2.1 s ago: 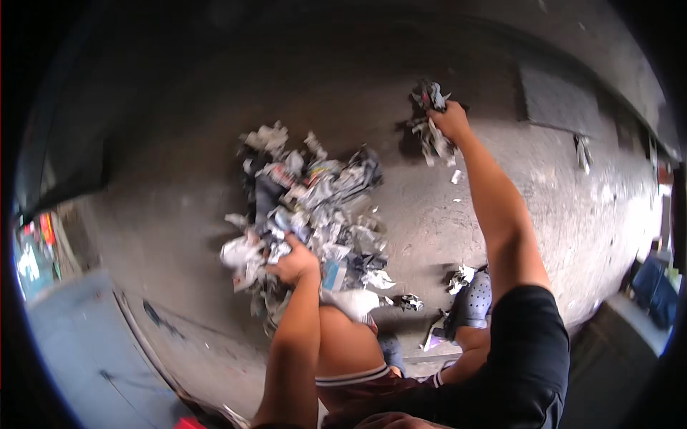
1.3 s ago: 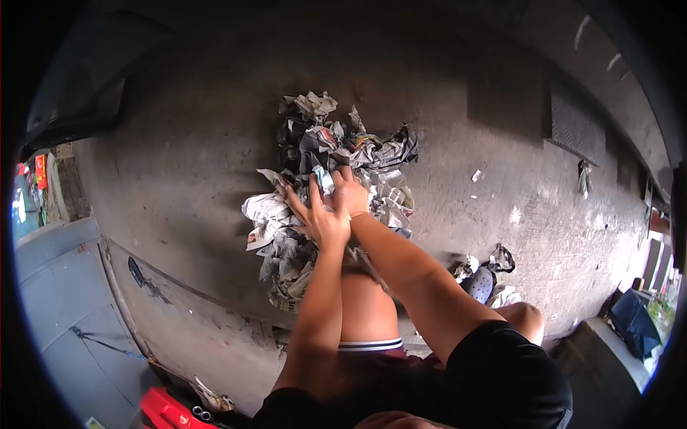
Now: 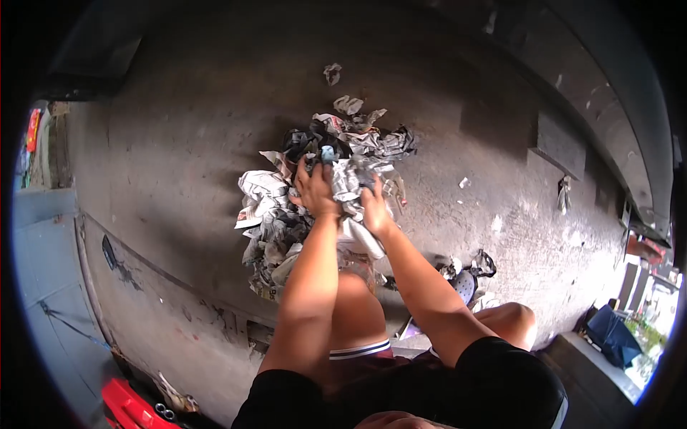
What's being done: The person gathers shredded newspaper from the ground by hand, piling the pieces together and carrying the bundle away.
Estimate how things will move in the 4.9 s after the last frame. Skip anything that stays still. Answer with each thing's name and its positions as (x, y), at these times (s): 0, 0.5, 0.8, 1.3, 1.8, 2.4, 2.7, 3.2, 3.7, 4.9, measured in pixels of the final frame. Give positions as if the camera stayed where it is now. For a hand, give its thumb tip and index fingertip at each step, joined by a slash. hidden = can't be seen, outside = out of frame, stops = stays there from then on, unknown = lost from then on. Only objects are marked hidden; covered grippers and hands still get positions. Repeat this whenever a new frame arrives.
pile of shredded newspaper: (320, 204) (322, 199) (315, 192) (319, 198) (318, 203) (306, 205) (303, 206) (320, 209) (331, 207) (304, 207)
small newspaper wad: (333, 73) (333, 73) (333, 73) (373, 136) (378, 167) hidden hidden hidden hidden hidden
left hand: (328, 167)/(321, 164) (329, 173)/(309, 173) (325, 178)/(308, 173) (324, 178)/(307, 174) (319, 176)/(304, 172) (269, 219)/(269, 208) (259, 239)/(235, 227) (339, 203)/(298, 179) (324, 199)/(293, 182) (270, 224)/(260, 184)
right hand: (358, 191)/(367, 174) (350, 209)/(347, 171) (322, 92)/(325, 54) (369, 145)/(365, 131) (363, 181)/(376, 156) (262, 238)/(270, 224) (274, 253)/(273, 241) (318, 266)/(308, 254) (471, 181)/(476, 181) (561, 190)/(560, 191)

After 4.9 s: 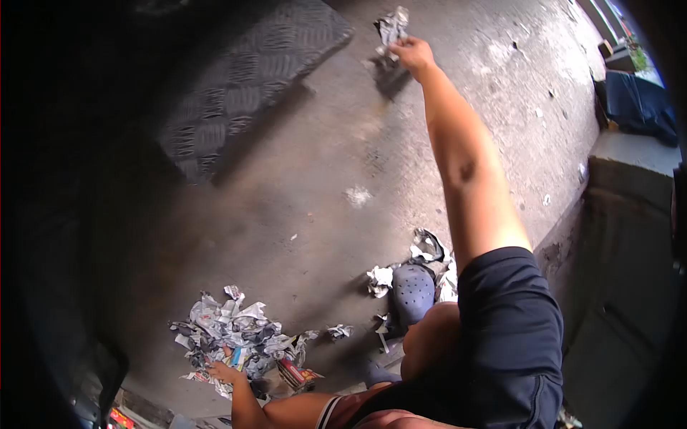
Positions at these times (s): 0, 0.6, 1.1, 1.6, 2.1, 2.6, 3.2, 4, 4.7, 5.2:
long crumpled newspaper strip: (391, 34) (407, 210) (406, 230) (406, 230) (406, 230) (406, 230) (406, 230) (406, 230) hidden hidden
large crumpled newspaper sheet: (448, 279) (448, 279) (450, 288) (383, 322) (402, 310) (402, 292) (342, 282) stops
newspaper wad with red print: hidden (469, 260) (469, 260) (469, 260) (469, 260) (469, 260) (469, 260) (411, 228) hidden hidden
purple paper piece: (390, 337) (390, 337) (390, 337) (390, 337) (392, 339) (369, 322) (364, 314) stops
small dark newspaper wad: (339, 331) (339, 331) (339, 331) (339, 331) (339, 331) (339, 331) (339, 331) (339, 331) (339, 331) (308, 342)
left hand: (235, 367)/(204, 361) (237, 365)/(206, 357) (227, 351)/(205, 351) (223, 341)/(204, 351) (223, 343)/(202, 351) (223, 342)/(203, 351) (222, 342)/(203, 352) (217, 348)/(204, 352) (224, 343)/(206, 355) (224, 345)/(205, 355)
right hand: (392, 48)/(395, 49) (438, 215)/(439, 217) (447, 303)/(437, 300) (385, 330)/(390, 312) (402, 334)/(416, 338) (392, 317)/(398, 315) (411, 289)/(434, 269) (410, 236)/(417, 213) (282, 298)/(245, 286) (306, 350)/(296, 343)

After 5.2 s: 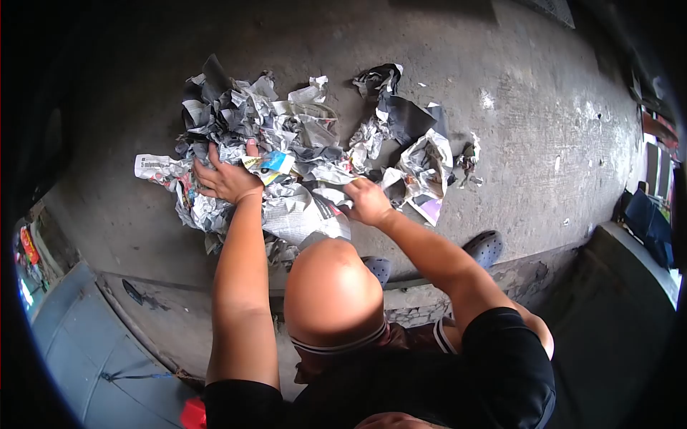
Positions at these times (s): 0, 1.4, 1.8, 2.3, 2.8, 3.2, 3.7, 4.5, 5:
pile of shredded newspaper: (252, 156) (255, 155) (262, 158) (260, 161) (234, 173) (244, 165) (257, 150) (240, 158) (223, 167)
large crumpled newspaper sheet: (425, 163) (416, 154) (375, 172) (343, 168) hidden hidden hidden hidden hidden
purple paper piece: (428, 208) (401, 181) (394, 194) (385, 212) hidden hidden hidden hidden hidden
left hand: (252, 142)/(211, 144) (253, 143)/(212, 145) (251, 141)/(211, 145) (252, 142)/(211, 144) (207, 200)/(192, 178) (257, 180)/(208, 162) (248, 179)/(205, 172) (264, 185)/(214, 180) (268, 183)/(218, 167)
right hand: (349, 207)/(345, 191) (393, 156)/(407, 128) (338, 192)/(328, 150) (351, 167)/(357, 142) (215, 188)/(199, 160) (206, 163)/(200, 126) (471, 178)/(485, 167) (321, 112)/(295, 88) (266, 122)/(265, 123)

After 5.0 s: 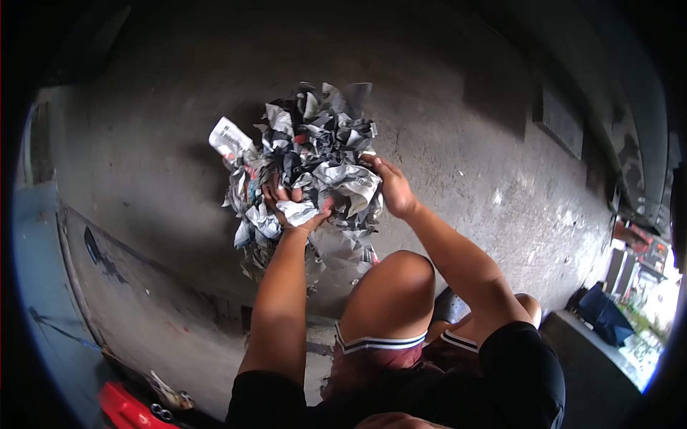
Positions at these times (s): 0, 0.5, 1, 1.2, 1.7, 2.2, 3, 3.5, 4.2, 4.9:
pile of shredded newspaper: (306, 177) (287, 193) (280, 204) (280, 193) (274, 176) (276, 152) (275, 156) (296, 146) (309, 168) (308, 173)
left hand: (334, 207)/(301, 174) (324, 197)/(293, 169) (262, 282)/(263, 283) (264, 245)/(264, 255) (286, 224)/(270, 207) (284, 177)/(276, 175) (284, 242)/(224, 217) (309, 191)/(287, 151) (304, 190)/(289, 154) (307, 193)/(283, 156)
right hand: (373, 161)/(361, 159) (290, 184)/(318, 147) (297, 180)/(316, 148) (300, 181)/(317, 150) (312, 159)/(328, 136) (279, 174)/(324, 130) (272, 174)/(314, 124) (280, 167)/(313, 126) (370, 174)/(370, 173) (290, 174)/(291, 159)

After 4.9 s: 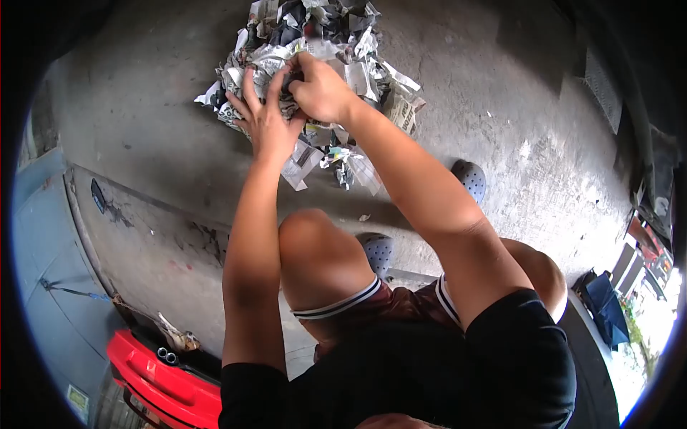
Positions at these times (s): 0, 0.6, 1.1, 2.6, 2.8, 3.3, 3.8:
pile of shredded newspaper: (311, 86) (326, 77) (329, 83) (305, 74) (310, 75) (237, 49) hidden
left hand: (311, 110)/(283, 67) (310, 102)/(279, 71) (307, 98)/(276, 67) (234, 99)/(249, 97) (254, 103)/(255, 97) (181, 225)/(201, 247) unknown
right hand: (289, 84)/(291, 70) (383, 168)/(385, 161) (410, 177)/(415, 165) (338, 71)/(366, 45) (351, 75)/(352, 54) outside unknown

